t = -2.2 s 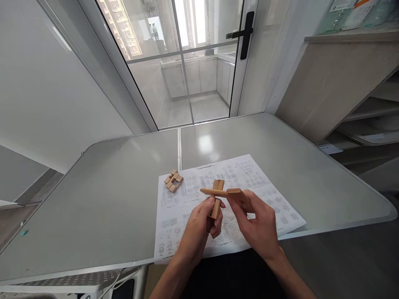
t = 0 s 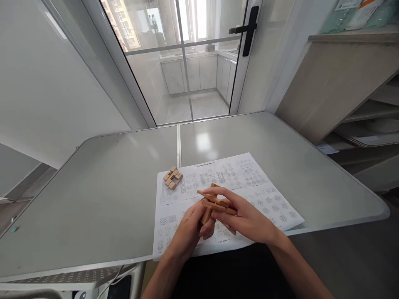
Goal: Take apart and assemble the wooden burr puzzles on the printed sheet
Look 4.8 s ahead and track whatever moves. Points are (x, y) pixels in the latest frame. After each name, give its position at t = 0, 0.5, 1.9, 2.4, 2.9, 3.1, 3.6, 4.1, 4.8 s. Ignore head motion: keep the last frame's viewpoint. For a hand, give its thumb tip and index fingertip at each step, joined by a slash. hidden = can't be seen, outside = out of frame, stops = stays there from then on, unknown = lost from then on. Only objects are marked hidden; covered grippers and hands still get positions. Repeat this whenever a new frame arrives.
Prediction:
dark wooden slotted slat: (207, 212) (211, 204) (203, 190) (213, 187) (219, 191) (210, 193) (219, 173) (246, 159) (243, 156)
dark wooden notched slat: (208, 195) (206, 195) (209, 185) (219, 180) (221, 187) (213, 190) (219, 173) (245, 159) (243, 157)
dark wooden notched slat: (219, 207) (223, 205) (204, 183) (215, 179) (217, 184) (208, 189) (217, 172) (244, 159) (243, 157)
light wooden notched block: (170, 180) (170, 180) (170, 180) (170, 180) (170, 180) (170, 180) (170, 180) (170, 180) (200, 208)
light wooden notched block: (176, 174) (176, 174) (176, 174) (176, 174) (176, 174) (176, 174) (176, 174) (176, 176) (212, 209)
light wooden notched block: (173, 178) (173, 178) (173, 178) (173, 178) (173, 178) (173, 178) (173, 178) (173, 181) (206, 212)
left hand: (210, 198)/(211, 217) (210, 199)/(214, 215) (203, 190)/(201, 206) (211, 191)/(215, 204) (215, 194)/(215, 209) (206, 197)/(207, 211) (179, 185)/(182, 194) (179, 183)/(169, 171) (214, 237)/(199, 190)
right hand: (213, 211)/(202, 194) (218, 210)/(209, 185) (216, 186)/(220, 193) (226, 183)/(227, 190) (225, 186)/(220, 196) (218, 191)/(214, 201) (227, 175)/(227, 187) (247, 160)/(250, 165) (216, 220)/(215, 192)

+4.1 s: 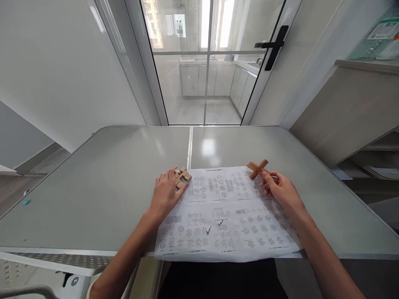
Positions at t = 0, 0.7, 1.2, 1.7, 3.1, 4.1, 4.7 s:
light wooden notched block: (180, 179) (207, 212) (208, 213) (201, 203) (200, 228) (200, 239) (210, 237)
light wooden notched block: (186, 175) (221, 214) (220, 222) (239, 208) (205, 230) (208, 239) (219, 243)
light wooden notched block: (182, 179) (214, 216) (215, 216) (199, 194) stops
left hand: (188, 183)/(179, 169) (220, 243)/(208, 194) (207, 226)/(221, 204) (204, 219)/(202, 183) (191, 245)/(218, 205) (196, 251)/(223, 215) (217, 262)/(224, 212)
right hand: (261, 171)/(261, 177) (223, 226)/(225, 198) (216, 232)/(219, 203) (239, 221)/(242, 195) (211, 247)/(191, 208) (210, 271)/(197, 218) (222, 263)/(217, 228)

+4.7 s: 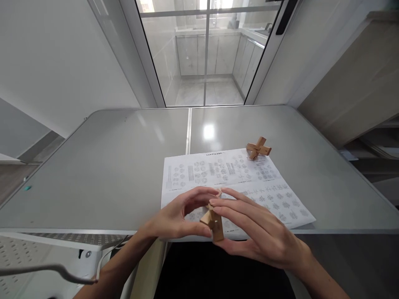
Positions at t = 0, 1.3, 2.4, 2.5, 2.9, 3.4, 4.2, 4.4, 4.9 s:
light wooden notched block: (208, 218) (209, 190) (213, 201) (209, 201) (213, 209) (210, 210) (173, 186) (174, 188) (178, 202)
light wooden notched block: (216, 224) (235, 204) (209, 193) (208, 192) (212, 198) (210, 201) (172, 182) (176, 183) (178, 193)
light wooden notched block: (196, 176) (196, 176) (196, 176) (196, 176) (196, 176) (196, 176) (186, 187) (185, 191) (196, 212)
left hand: (215, 241)/(222, 194) (222, 209)/(215, 171) (231, 214)/(216, 180) (228, 218)/(214, 179) (226, 228)/(216, 187) (223, 233)/(215, 191) (173, 190)/(169, 173) (174, 195)/(170, 174) (180, 227)/(171, 178)
right hand: (219, 242)/(214, 210) (236, 214)/(247, 188) (228, 198)/(223, 183) (232, 197)/(224, 184) (226, 202)/(222, 197) (220, 206)/(217, 201) (188, 199)/(184, 175) (187, 200)/(185, 179) (201, 232)/(187, 196)

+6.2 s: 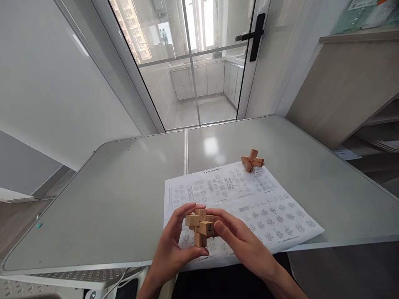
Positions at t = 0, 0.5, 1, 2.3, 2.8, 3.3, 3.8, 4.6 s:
dark wooden slotted slat: (251, 160) (251, 160) (251, 160) (251, 160) (251, 160) (251, 160) (253, 157) (213, 160)
dark wooden notched slat: (252, 162) (252, 162) (252, 162) (252, 162) (252, 162) (252, 162) (252, 159) (213, 160)
dark wooden notched slat: (252, 162) (252, 162) (252, 162) (252, 162) (252, 162) (252, 162) (252, 159) (213, 160)
light wooden notched block: (201, 228) (201, 233) (202, 243) (264, 181) stops
light wooden notched block: (198, 222) (197, 229) (197, 240) (265, 181) stops
light wooden notched block: (208, 228) (206, 234) (210, 246) (263, 182) stops
left hand: (208, 255)/(194, 206) (207, 263)/(194, 208) (207, 283)/(195, 212) (177, 216)/(172, 213) (176, 215)/(172, 213) (175, 214)/(173, 210) (175, 213)/(174, 209) (205, 186)/(193, 161)
right hand: (213, 220)/(199, 214) (210, 225)/(203, 237) (213, 233)/(205, 252) (226, 214)/(223, 216) (223, 206)/(220, 208) (223, 202)/(220, 204) (256, 168)/(254, 167) (221, 153)/(222, 160)

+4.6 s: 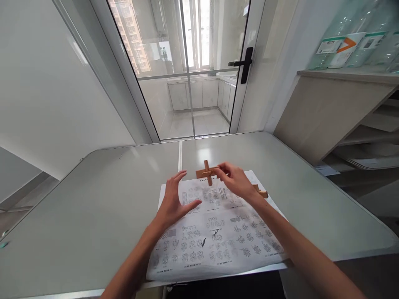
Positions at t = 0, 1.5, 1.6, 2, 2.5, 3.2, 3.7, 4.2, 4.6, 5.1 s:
dark wooden slotted slat: (208, 173) (196, 197) (196, 197) (196, 197) (195, 196) (191, 191) (194, 196) (198, 190) (200, 185) (204, 179)
dark wooden notched slat: (207, 173) (191, 194) (191, 194) (192, 192) (190, 187) (187, 182) (192, 184) (194, 188) (189, 186) (182, 178)
dark wooden notched slat: (208, 173) (195, 190) (195, 190) (195, 190) (197, 181) (201, 194) hidden hidden hidden (201, 194)
left hand: (198, 200)/(188, 174) (202, 210)/(197, 181) (203, 211)/(197, 181) (203, 212)/(196, 181) (202, 204)/(192, 180) (199, 195)/(186, 175) (202, 201)/(193, 178) (198, 193)/(192, 176) (193, 186)/(193, 183) (181, 179)/(185, 183)
right hand: (216, 167)/(217, 173) (200, 187)/(199, 189) (200, 186)/(199, 189) (201, 186)/(199, 187) (208, 177)/(205, 179) (208, 183)/(206, 189) (199, 190)/(200, 195) (198, 195)/(197, 200) (196, 196)/(200, 203) (204, 183)/(204, 184)

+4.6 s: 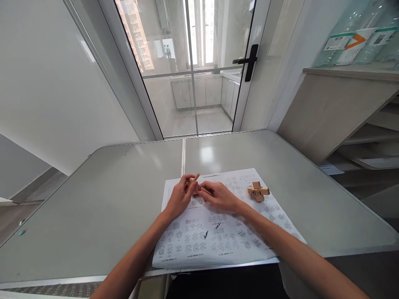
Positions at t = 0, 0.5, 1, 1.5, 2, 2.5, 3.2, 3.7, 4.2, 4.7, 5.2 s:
dark wooden slotted slat: (203, 181) (207, 175) (208, 176) (204, 183) (206, 185) (208, 186) (193, 183) (190, 184) (185, 180) (181, 180) (172, 182)
dark wooden notched slat: (193, 181) (186, 174) (208, 199) (206, 198) (205, 198) (204, 199) (192, 192) (189, 193) (181, 191) (179, 190) (167, 196)
dark wooden notched slat: hidden (205, 188) (205, 188) (206, 191) (207, 192) (207, 193) (193, 187) (189, 188) (184, 185) (180, 185) (172, 188)
light wooden notched block: (257, 192) (257, 192) (257, 192) (257, 192) (257, 192) (257, 192) (257, 192) (255, 193) (258, 189) (240, 182) (200, 185)
light wooden notched block: (258, 192) (258, 192) (258, 192) (258, 192) (258, 192) (258, 192) (258, 192) (255, 193) (257, 189) (240, 183) (200, 186)
light wooden notched block: (257, 193) (257, 193) (257, 193) (257, 193) (257, 193) (257, 193) (257, 193) (255, 193) (258, 189) (240, 183) (200, 186)
left hand: (196, 182)/(196, 179) (185, 175)/(188, 179) (207, 198)/(206, 203) (206, 197)/(203, 195) (208, 200)/(207, 187) (210, 202)/(212, 183) (198, 193)/(197, 179) (196, 195)/(198, 180) (188, 193)/(191, 181) (189, 188)/(190, 179) (202, 195)/(203, 179)
right hand: (200, 191)/(203, 198) (207, 179)/(207, 180) (212, 177)/(209, 180) (209, 181)/(206, 184) (210, 179)/(204, 180) (211, 177)/(206, 177) (211, 178)/(208, 177) (251, 180)/(248, 176) (256, 192)/(254, 183) (235, 188)/(236, 177) (198, 192)/(198, 177)

